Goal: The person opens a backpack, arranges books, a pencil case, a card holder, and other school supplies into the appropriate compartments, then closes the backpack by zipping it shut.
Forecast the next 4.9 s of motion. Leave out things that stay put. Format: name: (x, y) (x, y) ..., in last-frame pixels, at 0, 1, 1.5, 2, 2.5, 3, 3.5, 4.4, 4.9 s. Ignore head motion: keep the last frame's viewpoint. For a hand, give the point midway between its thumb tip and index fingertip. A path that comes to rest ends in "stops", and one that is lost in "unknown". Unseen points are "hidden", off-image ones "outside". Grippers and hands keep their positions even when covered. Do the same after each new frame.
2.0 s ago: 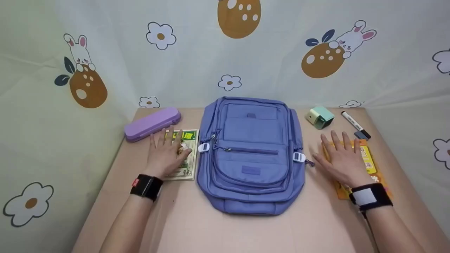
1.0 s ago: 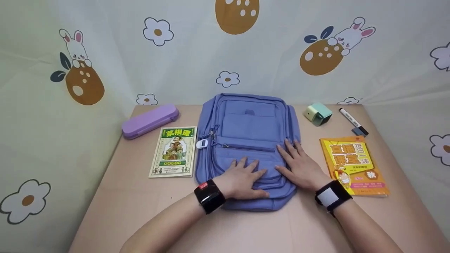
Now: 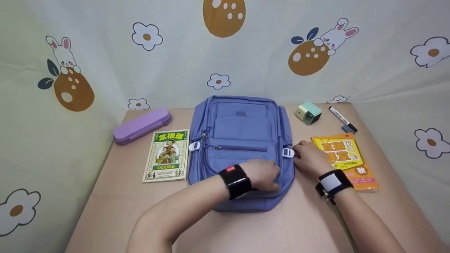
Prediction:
left hand: (275, 184) (275, 174) (276, 174) (271, 190) (261, 182) (261, 181) (255, 189) (237, 179) (238, 179)
right hand: (290, 157) (289, 152) (293, 168) (293, 173) (293, 175) (291, 188) (290, 186) (292, 189) (268, 197)

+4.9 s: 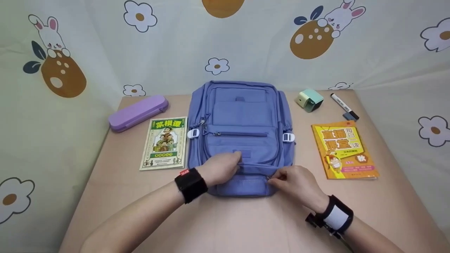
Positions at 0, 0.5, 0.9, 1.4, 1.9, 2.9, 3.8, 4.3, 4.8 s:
left hand: (237, 167) (232, 174) (211, 175) (213, 167) (213, 167) (213, 169) (232, 192) (219, 189) (206, 185)
right hand: (267, 185) (256, 184) (258, 184) (245, 183) (227, 182) (277, 173) (277, 174) (264, 177) (265, 177)

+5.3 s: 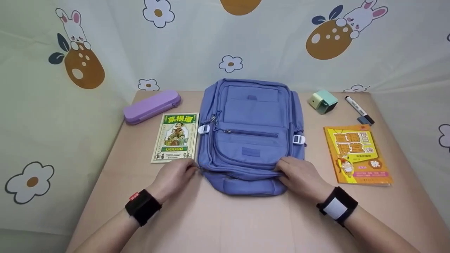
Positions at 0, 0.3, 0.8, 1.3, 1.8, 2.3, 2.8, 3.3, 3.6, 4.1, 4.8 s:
left hand: (196, 172) (198, 174) (202, 174) (199, 173) (189, 160) (192, 158) (192, 156) (193, 138) (195, 130) (194, 127) (219, 174)
right hand: (274, 176) (274, 178) (243, 176) (233, 172) (234, 173) (224, 177) (215, 172) (216, 174) (216, 175) (215, 175) (246, 171)

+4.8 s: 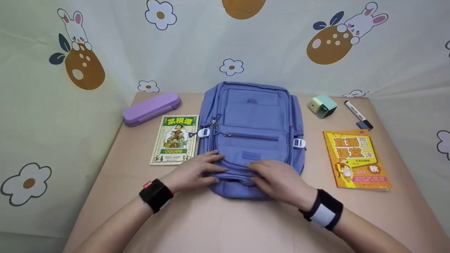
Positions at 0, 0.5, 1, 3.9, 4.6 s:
orange book: (356, 159) (356, 159) (356, 159) (353, 156) (351, 178)
left hand: (219, 177) (220, 171) (224, 161) (228, 127) (228, 126)
right hand: (246, 175) (279, 181) (284, 155) (368, 160) (360, 174)

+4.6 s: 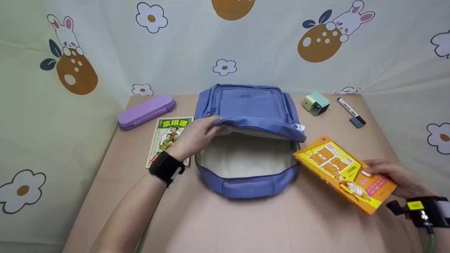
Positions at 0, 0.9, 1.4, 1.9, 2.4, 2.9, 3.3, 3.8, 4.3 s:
orange book: (345, 173) (259, 143) (252, 141) (252, 148) stops
left hand: (222, 126) (223, 125) (223, 125) (223, 125) (223, 127) (224, 128) (224, 132) (221, 136) (169, 149)
right hand: (353, 169) (272, 139) (266, 139) (271, 142) (298, 144) (281, 132) (279, 132) stops

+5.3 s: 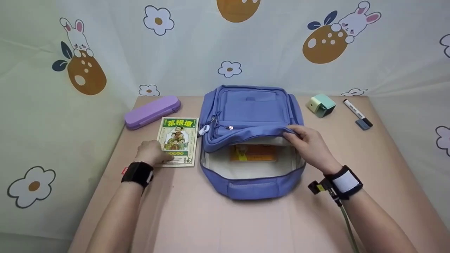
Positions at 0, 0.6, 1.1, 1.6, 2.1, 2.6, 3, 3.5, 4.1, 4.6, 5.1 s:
green and cream book: (176, 141) (177, 140) (163, 159) (200, 188) (239, 167) (250, 153) (252, 148) (254, 147) (253, 151) (253, 151) hidden
left hand: (163, 159) (156, 151) (139, 163) (176, 180) (218, 170) (227, 161) (230, 156) (232, 149) (231, 155) (221, 152) (221, 167)
right hand: (280, 134) (280, 133) (280, 132) (280, 132) (279, 131) (279, 131) (279, 130) (279, 130) (279, 134) (279, 144) (280, 168)

